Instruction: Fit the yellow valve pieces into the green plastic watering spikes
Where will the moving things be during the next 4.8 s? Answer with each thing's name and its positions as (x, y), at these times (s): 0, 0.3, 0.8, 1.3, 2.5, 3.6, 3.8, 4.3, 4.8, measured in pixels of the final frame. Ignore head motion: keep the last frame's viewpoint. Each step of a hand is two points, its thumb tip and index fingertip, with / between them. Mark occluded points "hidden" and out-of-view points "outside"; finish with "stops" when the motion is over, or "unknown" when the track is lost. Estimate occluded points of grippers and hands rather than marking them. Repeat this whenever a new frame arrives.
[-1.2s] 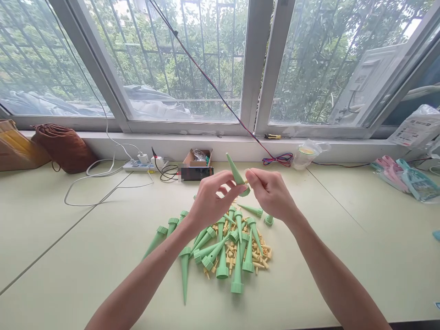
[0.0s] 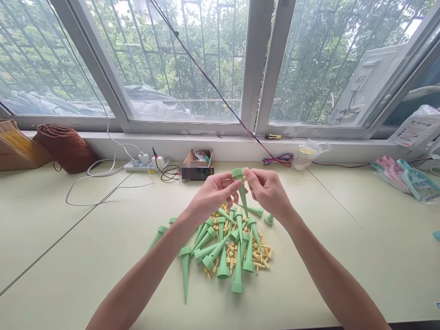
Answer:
green plastic watering spike: (241, 187) (240, 187) (238, 187) (239, 187) (240, 189) (240, 188) (240, 188) (229, 187) (221, 215)
yellow valve piece: (244, 178) (244, 178) (243, 179) (243, 178) (244, 182) (243, 183) (243, 184) (238, 180) (231, 210)
left hand: (250, 184)/(243, 189) (250, 184)/(239, 189) (248, 181)/(246, 184) (244, 182)/(241, 191) (247, 184)/(241, 193) (248, 183)/(245, 193) (248, 183)/(244, 194) (237, 182)/(233, 173) (226, 210)/(222, 203)
right hand: (244, 170)/(255, 190) (243, 170)/(255, 190) (241, 173)/(250, 191) (237, 183)/(246, 194) (236, 191)/(251, 198) (242, 182)/(249, 196) (241, 183)/(248, 196) (250, 179)/(259, 193) (250, 197)/(262, 210)

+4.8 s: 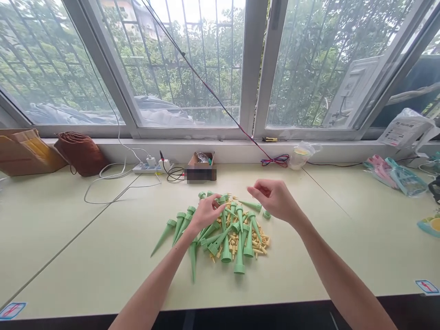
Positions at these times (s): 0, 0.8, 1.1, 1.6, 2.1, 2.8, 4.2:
left hand: (227, 204)/(224, 198) (217, 198)/(216, 202) (217, 198)/(214, 208) (217, 199)/(213, 210) (217, 199)/(212, 210) (219, 202)/(221, 201) (216, 198)/(217, 197)
right hand: (248, 187)/(258, 199) (247, 211)/(251, 220) (248, 208)/(248, 215) (237, 194)/(233, 194) (236, 197)/(235, 199) (235, 189)/(231, 192) (231, 195)/(231, 197)

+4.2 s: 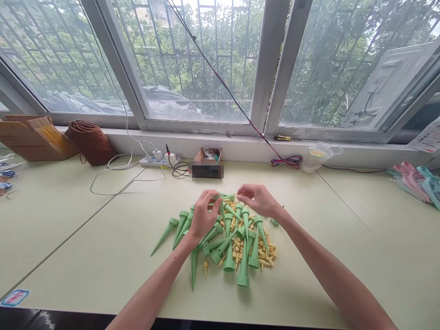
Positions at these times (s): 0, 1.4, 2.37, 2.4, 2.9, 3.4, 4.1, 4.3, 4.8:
right hand: (238, 197)/(237, 199) (232, 207)/(234, 209) (232, 207)/(235, 210) (232, 207)/(235, 210) (231, 206)/(236, 211) stops

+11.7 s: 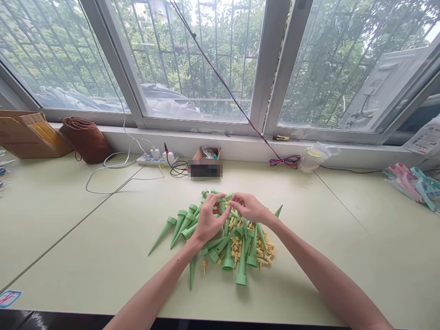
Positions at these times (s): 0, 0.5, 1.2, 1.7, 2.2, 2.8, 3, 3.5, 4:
green plastic watering spike: (224, 204) (224, 204) (224, 204) (226, 204) (229, 204) (233, 202) (236, 201) (258, 194) (256, 197)
left hand: (230, 207)/(229, 197) (230, 208)/(229, 197) (231, 207)/(228, 197) (223, 198)/(223, 193) (222, 196)/(220, 194) (231, 203)/(234, 205) (229, 202)/(232, 206) (230, 203)/(233, 211) (231, 204)/(234, 212)
right hand: (230, 202)/(233, 209) (231, 202)/(238, 211) (230, 200)/(237, 210) (230, 202)/(228, 199) (231, 205)/(230, 200) (238, 188)/(239, 193) (239, 187)/(241, 193) (256, 184)/(258, 191) (256, 187)/(258, 194)

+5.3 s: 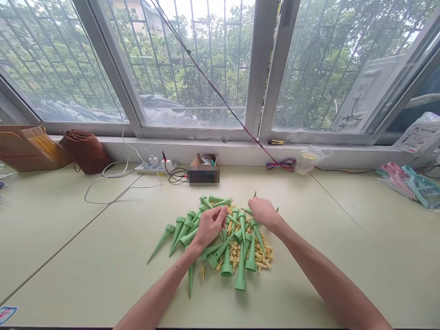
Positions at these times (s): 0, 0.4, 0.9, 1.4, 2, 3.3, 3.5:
green plastic watering spike: (249, 212) (248, 211) (228, 206) (221, 205) stops
left hand: (228, 209)/(230, 218) (228, 209)/(230, 218) (229, 210)/(230, 217) (224, 205)/(224, 208) (220, 202)/(221, 203) stops
right hand: (258, 214)/(253, 213) (258, 213)/(252, 214) (231, 212)/(235, 212) (234, 204)/(232, 205) (242, 209)/(235, 205) (244, 209)/(242, 213) (243, 209)/(243, 213)

